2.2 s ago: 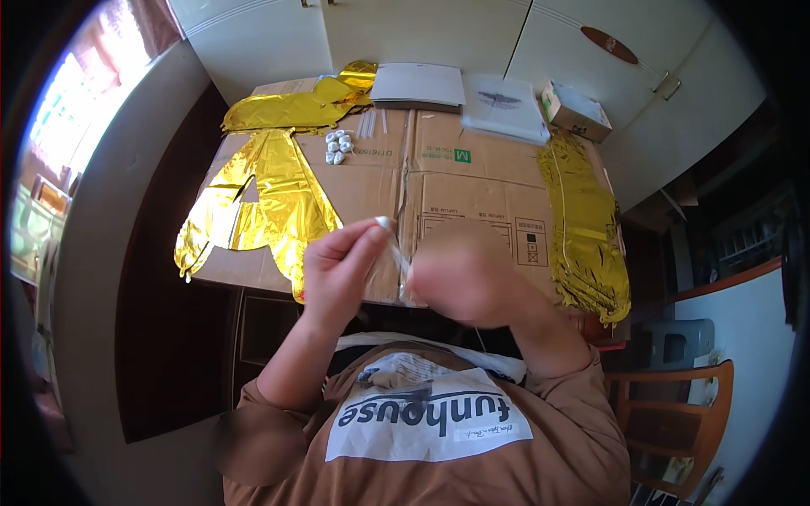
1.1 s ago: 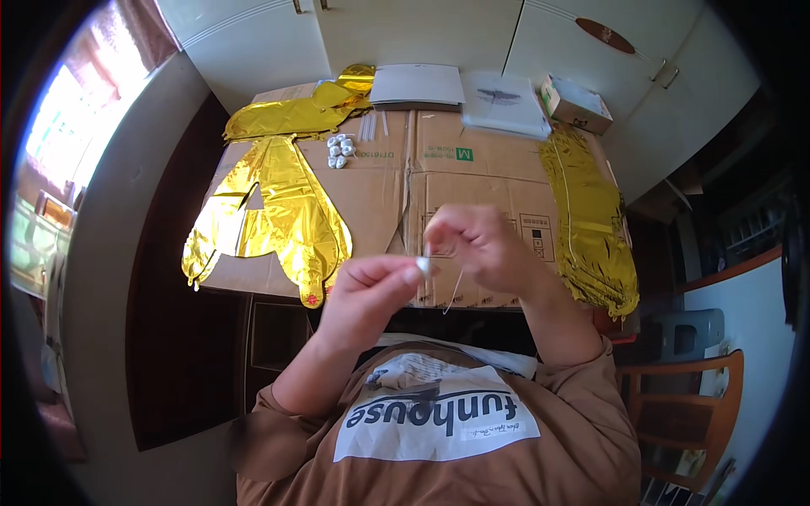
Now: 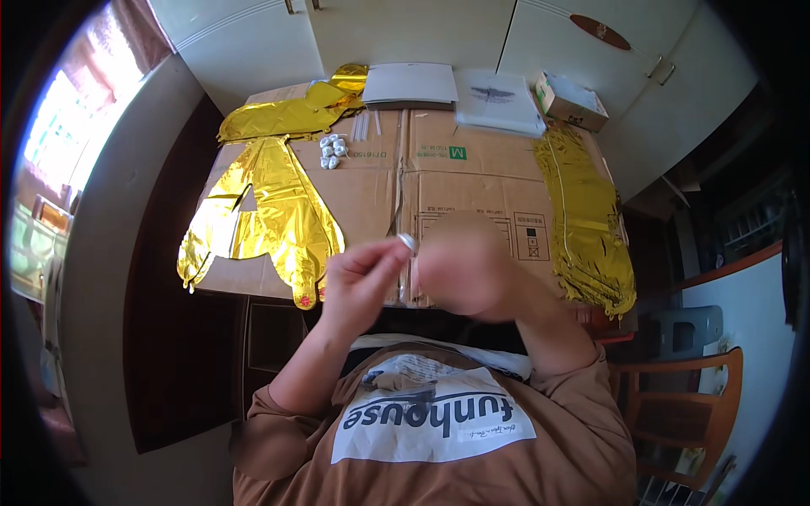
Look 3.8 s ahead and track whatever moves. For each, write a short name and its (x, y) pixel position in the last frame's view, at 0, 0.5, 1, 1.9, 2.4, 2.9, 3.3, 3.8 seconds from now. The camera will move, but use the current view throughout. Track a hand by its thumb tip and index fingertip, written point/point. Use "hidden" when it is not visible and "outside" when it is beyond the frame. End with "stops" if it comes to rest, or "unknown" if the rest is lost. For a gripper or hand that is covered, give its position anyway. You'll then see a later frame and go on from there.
white ribbon coil: (406, 242) (408, 250) (401, 246) (420, 271) (401, 246) (425, 272) (409, 247) (409, 253)
left hand: (401, 255)/(413, 248) (398, 255)/(416, 251) (398, 256)/(405, 249) (411, 279)/(410, 271) (395, 249)/(396, 249) (416, 274)/(420, 269) (403, 257)/(400, 247) (407, 260)/(409, 256)
right hand: (418, 281)/(424, 280) (422, 254)/(428, 253) (423, 283)/(438, 272) (425, 277)/(428, 271) (423, 289)/(429, 287) (416, 254)/(424, 266) (417, 275)/(429, 270) (417, 262)/(418, 265)

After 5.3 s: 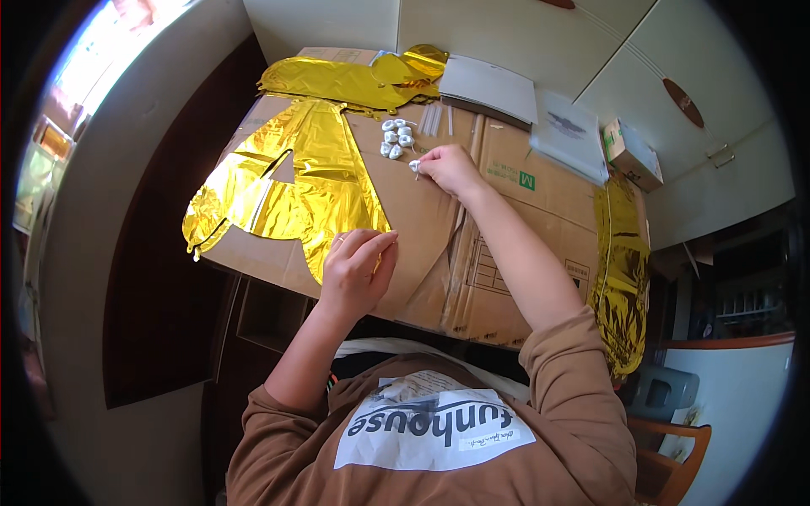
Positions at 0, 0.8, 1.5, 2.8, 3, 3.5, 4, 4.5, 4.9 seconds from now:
white ribbon coil: (415, 166) (404, 149) stops
white ribbon coil: hidden hidden hidden hidden hidden (434, 363) (436, 360) (451, 384) (485, 374)
left hand: (392, 249)/(394, 236) (373, 191)/(368, 178) (372, 193)/(366, 182) (403, 360)/(406, 349) (417, 371)/(422, 360) (421, 369)/(423, 363) (427, 360)/(426, 357) (432, 363)/(430, 361) (463, 358)/(475, 352)
right hand: (418, 166)/(419, 167) (415, 149)/(417, 147) (417, 155)/(426, 155) (434, 370)/(434, 366) (441, 366)/(441, 364) (442, 368)/(442, 368) (442, 368)/(441, 365) (483, 366)/(471, 369) (488, 400)/(493, 397)

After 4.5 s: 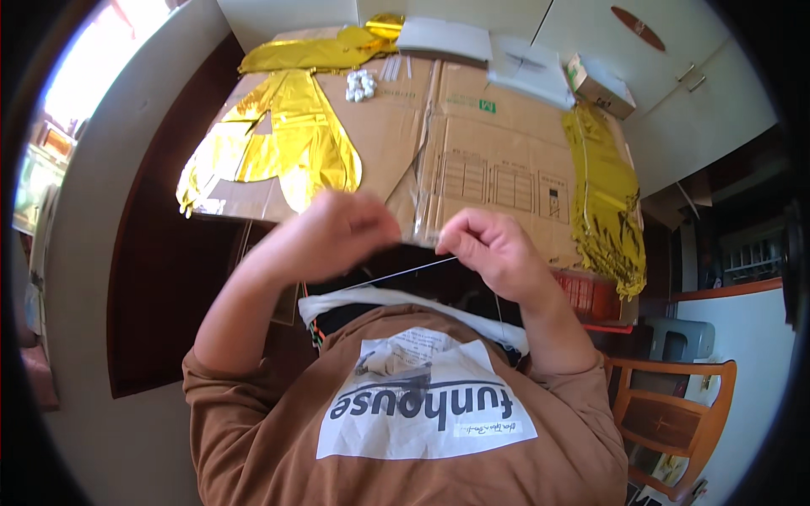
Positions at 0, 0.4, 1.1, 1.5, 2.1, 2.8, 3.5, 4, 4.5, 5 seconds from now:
white ribbon coil: (418, 263) (440, 226) (461, 259) (408, 157) (402, 155) (444, 195) (459, 248) (429, 188) (419, 175) (448, 208)
left hand: (392, 237)/(392, 239) (415, 214)/(426, 205) (436, 244)/(450, 240) (412, 195)/(421, 193) (396, 174)/(416, 173) (419, 192)/(428, 188) (437, 236)/(450, 234) (424, 205)/(435, 203) (424, 191)/(438, 186) (435, 209)/(451, 209)
right hand: (446, 235)/(439, 248) (447, 251)/(453, 250) (454, 214)/(461, 221) (439, 248)/(449, 251) (427, 239)/(435, 246) (451, 205)/(450, 215) (443, 195)/(449, 211) (442, 224)/(447, 230) (444, 224)/(452, 227) (452, 200)/(461, 208)

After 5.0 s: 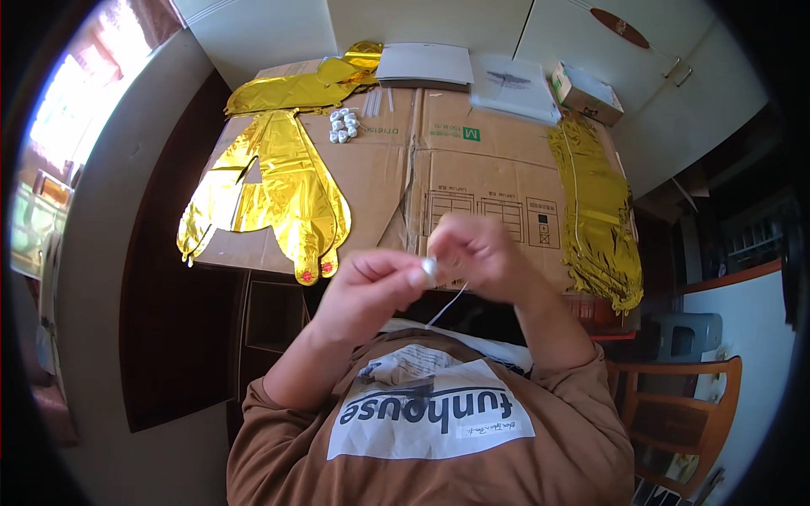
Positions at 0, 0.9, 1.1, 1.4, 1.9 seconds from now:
white ribbon coil: (429, 267) (419, 239) (423, 251) (411, 241) (423, 280)
left hand: (416, 271)/(432, 268) (410, 249)/(423, 242) (407, 253)/(424, 253) (398, 242)/(411, 237) (423, 291)/(426, 280)
right hand: (433, 259)/(443, 263) (423, 258)/(431, 255) (423, 243)/(429, 243) (421, 264)/(420, 251) (435, 285)/(436, 274)

